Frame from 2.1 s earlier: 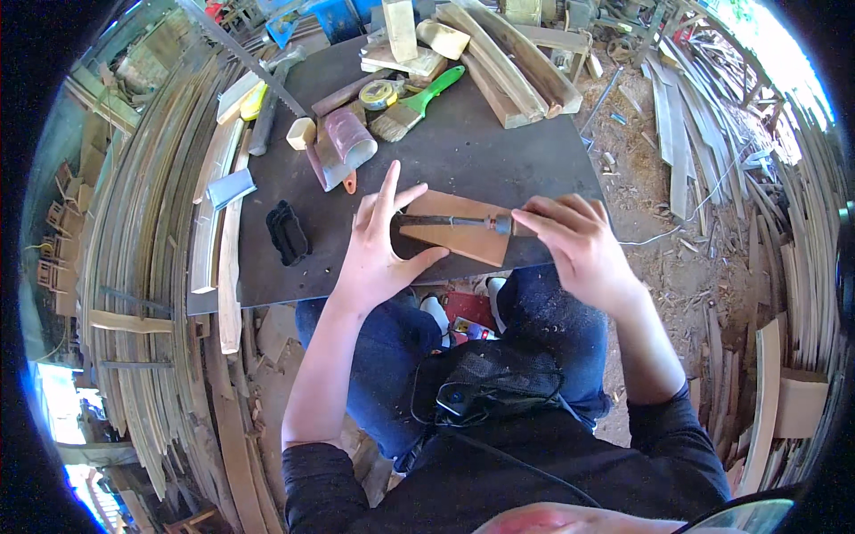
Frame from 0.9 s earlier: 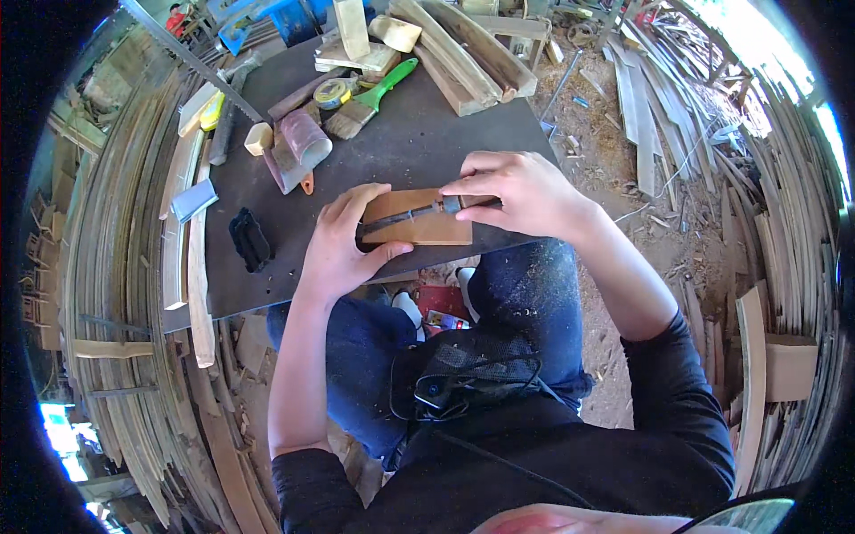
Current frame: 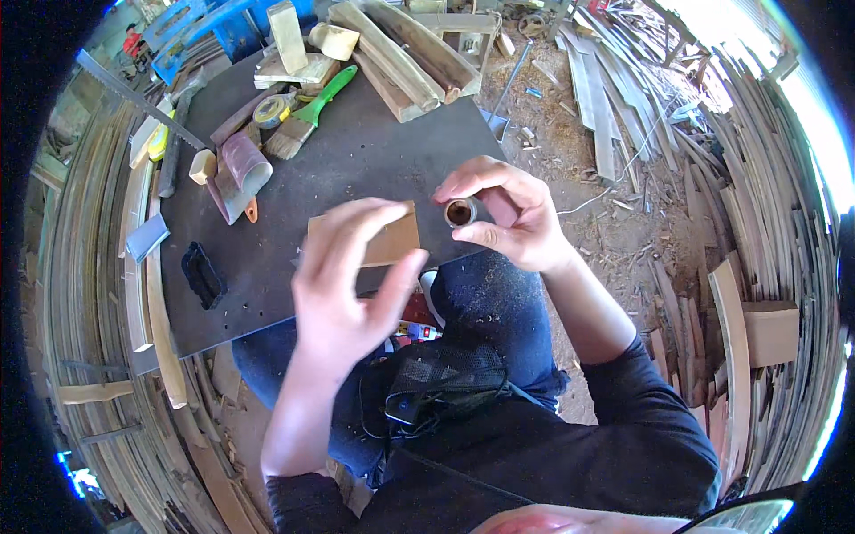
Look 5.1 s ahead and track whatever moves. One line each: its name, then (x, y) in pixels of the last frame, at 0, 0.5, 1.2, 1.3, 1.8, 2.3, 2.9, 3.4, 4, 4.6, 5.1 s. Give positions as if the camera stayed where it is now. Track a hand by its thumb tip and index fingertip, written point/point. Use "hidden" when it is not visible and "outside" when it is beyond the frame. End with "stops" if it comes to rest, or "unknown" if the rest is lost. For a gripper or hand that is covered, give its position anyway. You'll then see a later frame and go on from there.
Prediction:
brown wooden chisel handle: (484, 211) (476, 233) (463, 357) (453, 355) (441, 361) (495, 417) (457, 408) (507, 312) (554, 185) (502, 154) (512, 172)
grey metal ferrule ring: (460, 212) (436, 224) (366, 373) (363, 357) (398, 321) hidden hidden hidden hidden (455, 198) (470, 234)
left hand: (408, 251)/(389, 210) (442, 242)/(413, 222) (312, 337)/(376, 336) (312, 329)/(377, 318) (363, 324)/(371, 351) (465, 461)/(412, 452) (412, 409)/(404, 400) (474, 328)/(440, 316) (355, 296)/(350, 304) (407, 236)/(397, 215) (459, 239)/(445, 207)
right hand: (457, 240)/(449, 195) (442, 270)/(438, 242) (445, 393)/(419, 336) (437, 383)/(420, 332) (440, 381)/(412, 352) (479, 450)/(445, 438) (441, 444)/(437, 396) (541, 277)/(498, 240) (568, 141)/(520, 178) (539, 102)/(524, 119) (544, 114)/(536, 136)

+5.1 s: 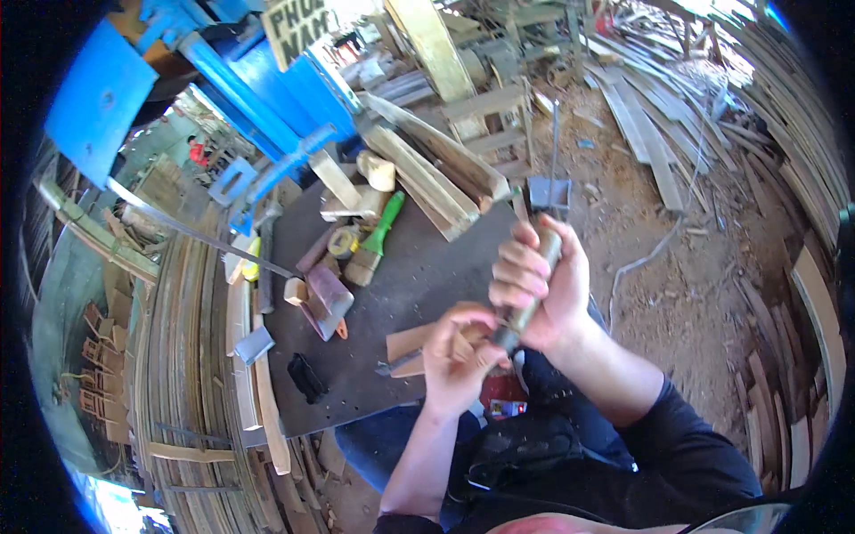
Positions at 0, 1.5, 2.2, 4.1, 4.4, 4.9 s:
brown wooden chisel handle: (532, 280) (534, 305) (535, 303) (573, 304) (559, 298) (592, 275)
dark metal chisel blade: (406, 359) (406, 359) (406, 359) (425, 346) (409, 338) (408, 335)
flat reddish-brown wood block: (422, 350) (422, 350) (422, 350) (440, 349) (436, 338) (441, 332)
left hand: (501, 344)/(487, 318) (502, 326)/(497, 325) (496, 327)/(495, 325) (437, 347)/(433, 332) (431, 332)/(426, 317) (435, 325)/(431, 310)
right hand: (551, 214)/(542, 244) (521, 287)/(529, 317) (523, 287)/(525, 315) (600, 283)/(556, 306) (567, 265)/(553, 300) (587, 246)/(570, 277)

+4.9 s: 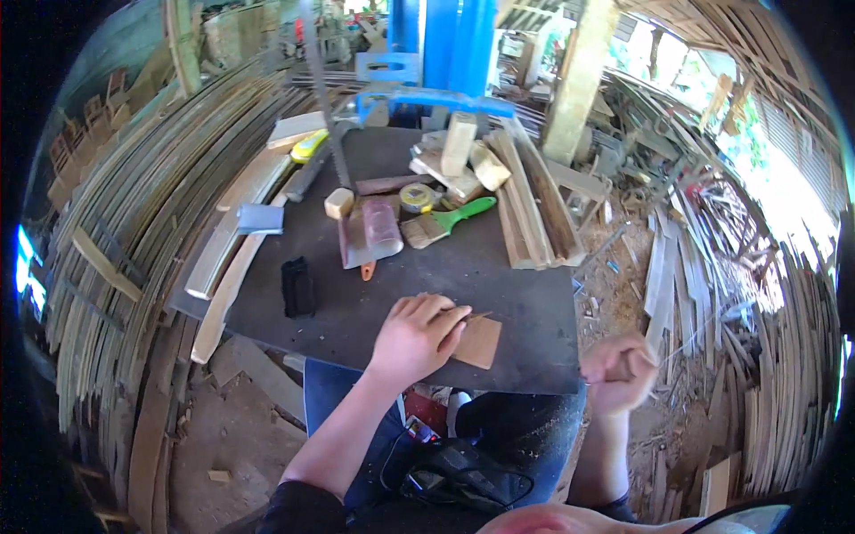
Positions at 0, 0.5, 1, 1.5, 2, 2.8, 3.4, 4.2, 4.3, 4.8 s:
brown wooden chisel handle: (617, 368) (581, 362) (613, 354) (587, 347) (583, 316) (509, 262) (494, 248) (481, 261) stops
dark metal chisel blade: (457, 322) (449, 322) (441, 323) (456, 318) (447, 323) (444, 318) (429, 281) (416, 298) stops
grey metal ferrule ring: hidden hidden hidden hidden (544, 339) (485, 290) (463, 262) (454, 281) stops
left hand: (456, 326)/(465, 312) (445, 321)/(455, 306) (442, 322)/(449, 308) (448, 324)/(455, 310) (444, 322)/(452, 308) (449, 319)/(448, 305) (435, 288)/(427, 270) (432, 304)/(427, 282) (429, 299)/(425, 270) (436, 295)/(433, 259)
right hand: (630, 346)/(599, 360) (592, 339)/(569, 356) (633, 330)/(605, 353) (606, 321)/(571, 349) (613, 276)/(585, 302) (539, 211)/(514, 232) (526, 219)/(493, 231) (488, 240)/(481, 228) (487, 243)/(479, 229) (488, 258)/(484, 235)

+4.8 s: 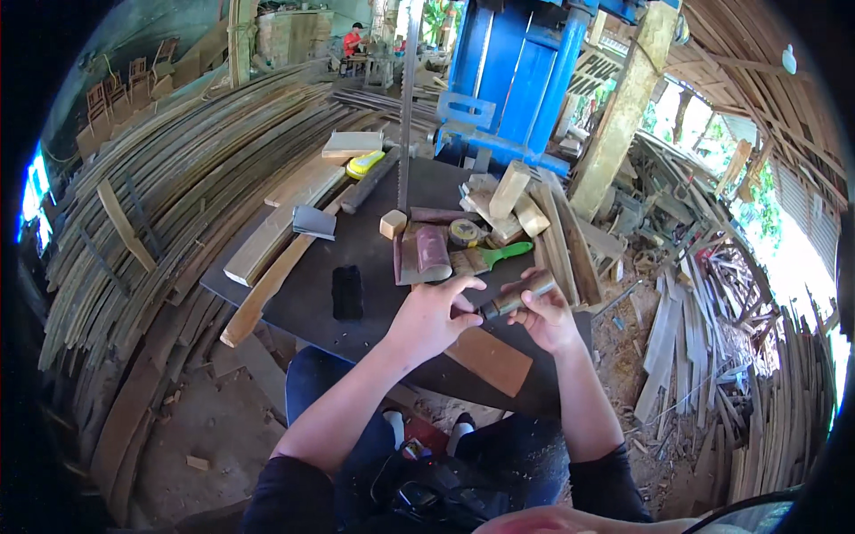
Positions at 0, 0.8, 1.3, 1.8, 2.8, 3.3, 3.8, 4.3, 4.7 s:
brown wooden chisel handle: (521, 294) (572, 262) (570, 249) (556, 236) (569, 211) (582, 235) (587, 265) (584, 274) (576, 277)
dark metal chisel blade: (464, 316) (526, 292) (523, 291) (518, 282) (515, 291) (521, 302) (525, 331) (520, 339) (509, 342)
grey metal ferrule ring: (489, 310) (539, 286) (536, 278) (529, 270) hidden hidden hidden hidden hidden
left hand: (478, 320)/(481, 287) (529, 301)/(533, 275) (533, 302)/(527, 305) (523, 293)/(513, 302) (524, 270)/(513, 304) (534, 288)/(516, 315) (487, 375)/(485, 337) (489, 389)/(487, 351) (488, 389)/(483, 348)
right hand: (526, 294)/(523, 273) (597, 235)/(569, 247) (605, 214)/(568, 237) (573, 203)/(546, 226) (563, 199)/(566, 228) (559, 224)/(560, 252) (580, 252)/(570, 279) (586, 259)/(569, 288) (576, 273)/(547, 291)

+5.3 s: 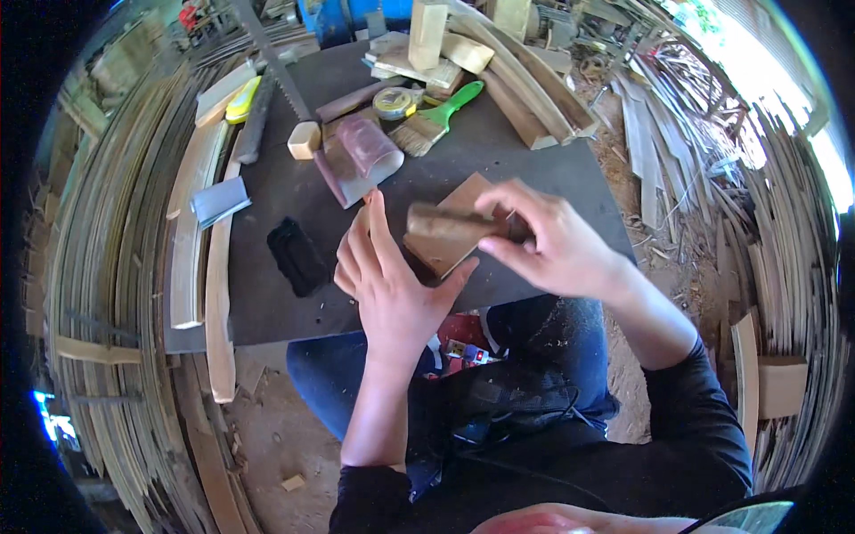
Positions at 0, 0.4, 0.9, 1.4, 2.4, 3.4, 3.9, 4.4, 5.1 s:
brown wooden chisel handle: (454, 226) (451, 234) (430, 240) (427, 252) (447, 247) (452, 246) (445, 244) (433, 235) (410, 224)
grey metal ferrule ring: hidden hidden hidden hidden (492, 233) (496, 230) (490, 230) (477, 229) (455, 221)
left hand: (463, 260)/(378, 191) (460, 260)/(426, 216) (462, 258)/(417, 226) (456, 269)/(404, 236) (453, 268)/(437, 227) (451, 267)/(441, 244) (446, 261)/(435, 236) (429, 254)/(418, 218) (407, 243)/(371, 201)
right hand: (484, 245)/(479, 206) (467, 249)/(461, 212) (459, 254)/(427, 212) (450, 266)/(420, 221) (459, 262)/(439, 206) (486, 257)/(469, 203) (480, 262)/(472, 206) (465, 255)/(464, 207) (454, 242)/(450, 211)

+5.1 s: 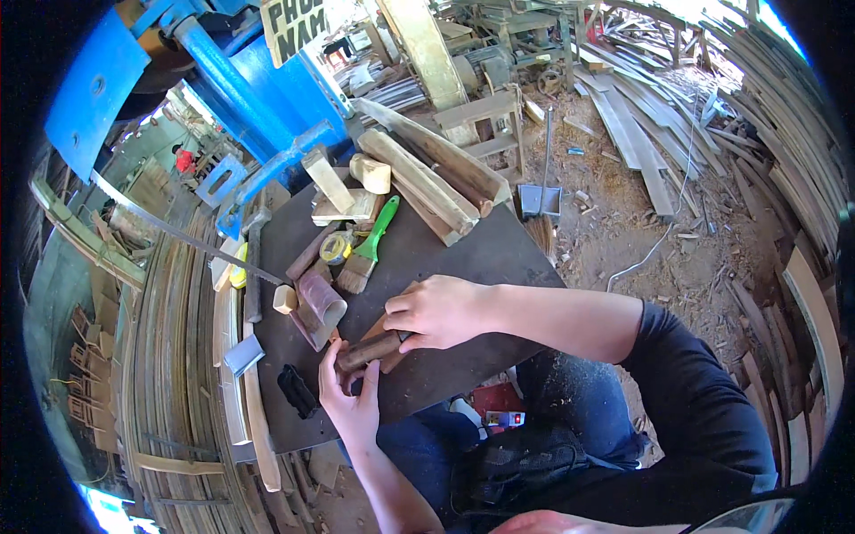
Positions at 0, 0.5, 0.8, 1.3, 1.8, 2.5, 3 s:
brown wooden chisel handle: (369, 350) (362, 350) (362, 346) (409, 371) (431, 372) (410, 373) (437, 325)
flat reddish-brown wood block: (389, 336) (389, 336) (389, 336) (375, 353) (370, 367) stops
left hand: (374, 364)/(337, 340) (371, 364)/(328, 339) (379, 359)/(327, 336) (406, 368)/(373, 333) (415, 371)/(370, 334) (388, 384)/(367, 338) (448, 339)/(374, 323)
right hand: (407, 354)/(398, 329) (399, 351)/(386, 329) (401, 340)/(381, 319) (421, 349)/(394, 338) (410, 375)/(398, 345) (426, 366)/(406, 320) (430, 349)/(420, 300)

